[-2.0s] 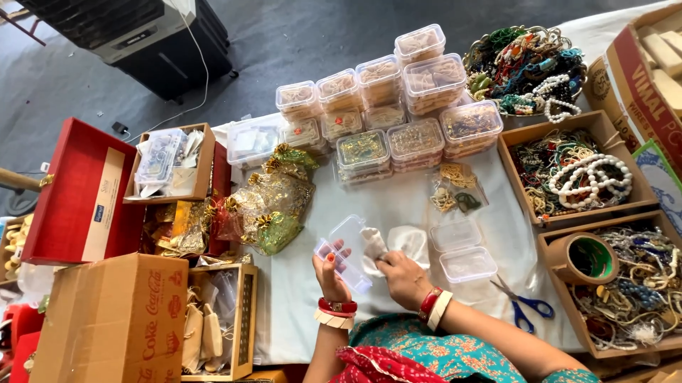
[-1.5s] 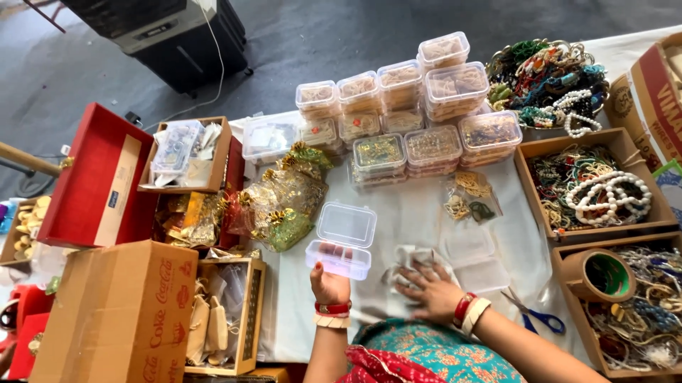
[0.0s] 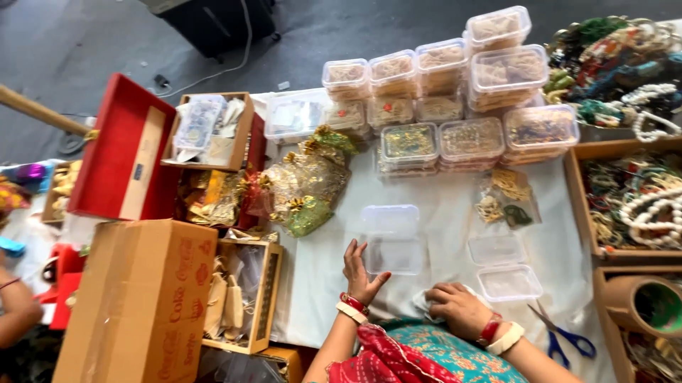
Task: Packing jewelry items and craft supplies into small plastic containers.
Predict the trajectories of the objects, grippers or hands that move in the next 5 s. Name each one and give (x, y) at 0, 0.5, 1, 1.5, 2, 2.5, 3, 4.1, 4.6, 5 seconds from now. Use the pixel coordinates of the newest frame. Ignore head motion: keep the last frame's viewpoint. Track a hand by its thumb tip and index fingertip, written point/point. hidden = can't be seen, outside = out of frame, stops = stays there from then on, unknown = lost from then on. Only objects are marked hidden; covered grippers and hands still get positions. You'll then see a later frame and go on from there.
white wiping cloth: (428, 305) (417, 289) (469, 299) (459, 322) stops
green and gold organza pouch: (307, 216) (303, 210) (352, 229) (396, 251) (397, 271) (392, 272) (391, 261) (386, 263) (387, 255) (394, 259)
left hand: (393, 275)/(364, 243) (315, 224)/(308, 219) (340, 239)/(336, 227) (388, 255)/(376, 231) (381, 262)/(368, 252) (382, 277)/(365, 256) (377, 270)/(375, 268) (370, 276)/(360, 258) (389, 282)/(391, 262) (395, 284)/(393, 263)
right hand: (442, 322)/(432, 317) (422, 299)/(415, 287) (414, 310)/(420, 304) (412, 253)/(408, 251) (413, 271)/(408, 243) (407, 289)/(396, 270) (410, 272)/(398, 258) (400, 277)/(390, 261) (408, 270)/(397, 262) (409, 237)/(404, 220)

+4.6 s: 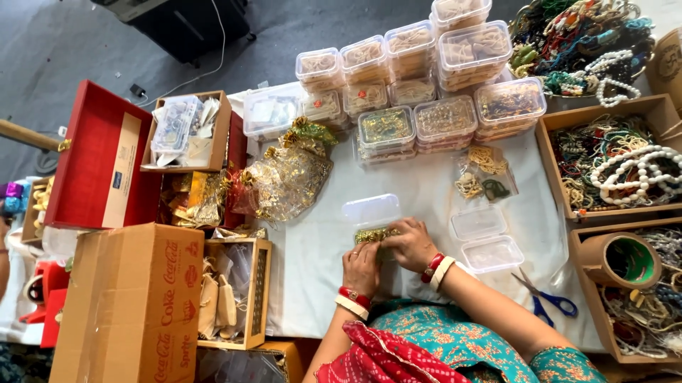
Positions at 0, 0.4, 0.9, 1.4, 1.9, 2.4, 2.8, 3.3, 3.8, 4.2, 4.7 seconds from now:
small clear hinged plastic container: (374, 234) (378, 238) (374, 248) (376, 250) (374, 253) (392, 141) (386, 131) (385, 120) stops
green and gold organza pouch: (373, 237) (380, 241) (374, 249) (377, 251) (374, 254) (392, 144) (386, 133) (386, 122) stops
white and gold organza pouch: (299, 174) (299, 174) (299, 174) (299, 174) (299, 174) (299, 174) (299, 174) (299, 174) (299, 174) (301, 166) (341, 207)
left hand: (377, 263)/(378, 243) (383, 265)/(379, 244) (349, 282)/(353, 275) (372, 273)/(364, 260) (375, 270)/(355, 253) (362, 261)/(349, 254) (364, 265)/(351, 259) (357, 261)/(344, 255) (301, 194)/(285, 196) (296, 171)/(286, 178) (337, 223)/(327, 208)
right hand: (394, 250)/(384, 243) (392, 217)/(387, 201) (402, 269)/(389, 260) (401, 269)/(395, 258) (396, 266)/(390, 245) (409, 164)/(411, 135) (405, 148)/(394, 118) (383, 235)/(383, 231) (394, 265)/(393, 268) (390, 260)/(391, 261) (391, 260)/(387, 250)

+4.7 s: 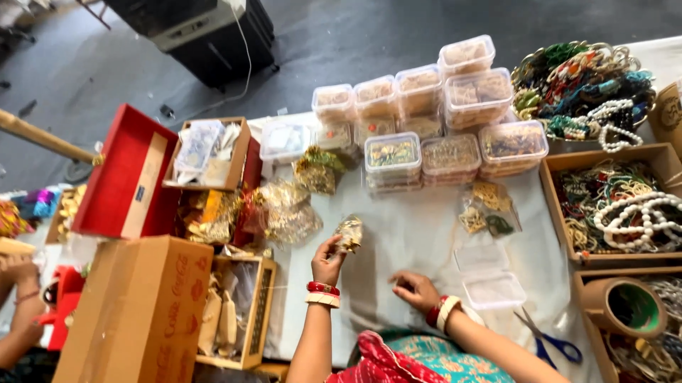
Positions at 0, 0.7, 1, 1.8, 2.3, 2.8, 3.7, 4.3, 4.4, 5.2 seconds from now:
white and gold organza pouch: (348, 234) (358, 267) (367, 267) (360, 273) (360, 269) (350, 270) (341, 270) stops
left hand: (343, 250)/(335, 234) (376, 303)/(376, 287) (378, 299)/(376, 294) (347, 313)/(333, 309) (356, 277)/(352, 279) (344, 275)/(326, 269) (261, 356)/(252, 358) outside outside outside
right hand: (394, 290)/(391, 280) (395, 296)/(378, 274) (403, 293)/(401, 285) (408, 276)/(410, 274) (370, 257)/(365, 235) (375, 279)/(353, 267) (373, 275)/(350, 260) (379, 271)/(371, 259) (381, 271)/(376, 260) (346, 283)/(346, 274)

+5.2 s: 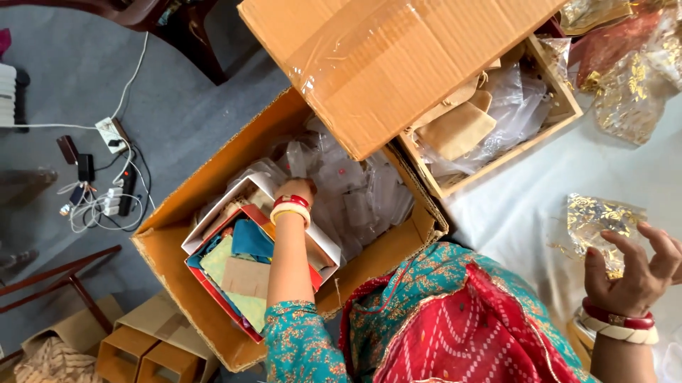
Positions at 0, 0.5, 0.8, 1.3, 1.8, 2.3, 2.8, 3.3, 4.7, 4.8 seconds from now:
larger clear hinged plastic container: hidden hidden hidden hidden hidden hidden hidden hidden (504, 229) (582, 234)
white and red box of fabric pieces: (256, 261) (255, 258) (254, 268) (273, 282) stops
left hand: (312, 190)/(311, 188) (327, 199)/(325, 196) (337, 211)/(333, 207) (329, 201)/(325, 191) (335, 185)/(327, 185) (384, 154)/(361, 131) (393, 222)/(383, 220) (332, 226)/(336, 202) (459, 229)/(451, 181) (523, 238)/(516, 193)
right hand: (595, 253)/(607, 247) (591, 254)/(596, 247) (583, 257)/(586, 256) (574, 257)/(575, 253) (572, 264)/(572, 258) (565, 262)/(567, 257) (565, 255)/(565, 250) (568, 252)/(566, 246) (566, 291)/(584, 228) (583, 290)/(593, 225)

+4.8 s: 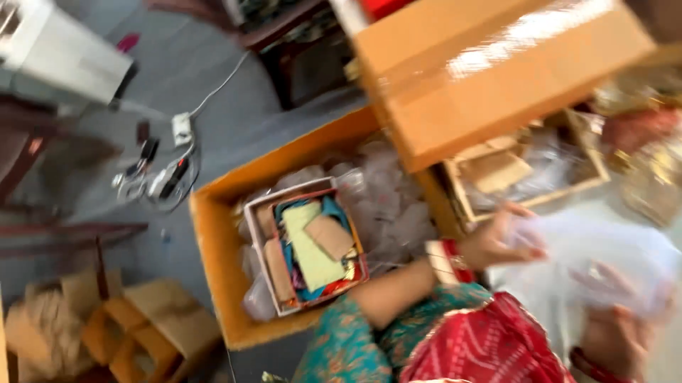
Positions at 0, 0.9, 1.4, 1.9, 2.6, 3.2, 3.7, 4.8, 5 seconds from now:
white wiping cloth: outside outside outside outside outside outside outside (595, 348) (620, 373)
larger clear hinged plastic container: (586, 261) (551, 299) (590, 321) (625, 336) (656, 302) (650, 295) outside (677, 320) (657, 304)
left hand: (531, 256)/(531, 219) (530, 311)/(544, 265) (560, 331)/(610, 282) (612, 337)/(623, 297) (615, 311)/(636, 259) (620, 266)/(631, 257) (671, 331)/outside (647, 342)/(659, 264) (640, 318)/(648, 241)
right hand: (580, 309)/(599, 256) (596, 326)/(636, 318) (621, 360)/(604, 358) outside (619, 347)/(617, 354) outside (629, 379)/(649, 373) (586, 347)/(588, 316) (612, 363)/(609, 344)

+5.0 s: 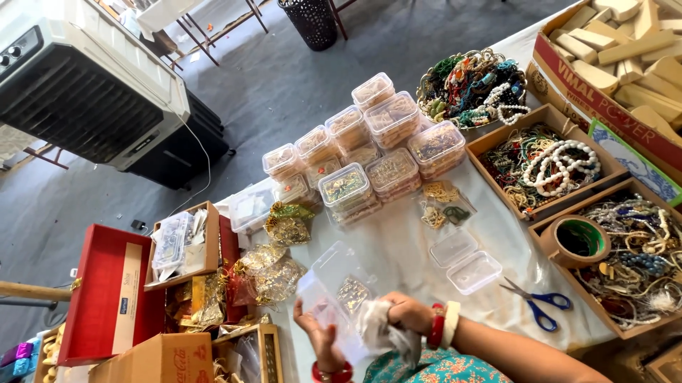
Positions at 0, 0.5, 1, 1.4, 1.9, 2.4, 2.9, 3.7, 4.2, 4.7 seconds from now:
white wiping cloth: (386, 328) (365, 287) (363, 313) (404, 264) (342, 286) (388, 244) (341, 332) (332, 307) (331, 296) (359, 250)
larger clear hinged plastic container: (337, 298) (358, 331) (320, 304) (342, 306) (374, 313) (375, 300) (338, 288) (351, 285) (315, 286) (357, 289)
left hand: (334, 323)/(300, 296) (329, 341)/(341, 296) (294, 329)/(295, 289) (293, 331)/(318, 291) (342, 305)/(376, 285) (344, 299)/(342, 278) (328, 302)/(350, 277) (342, 301)/(351, 275) (290, 291)/(322, 259) (329, 287)/(348, 252)
right hand: (389, 321)/(374, 323) (376, 289)/(369, 268) (382, 313)/(367, 303) (415, 264)/(402, 251) (349, 283)/(334, 260) (392, 250)/(376, 256) (359, 350)/(334, 322) (334, 313)/(318, 296) (339, 324)/(324, 290) (364, 234)/(353, 241)

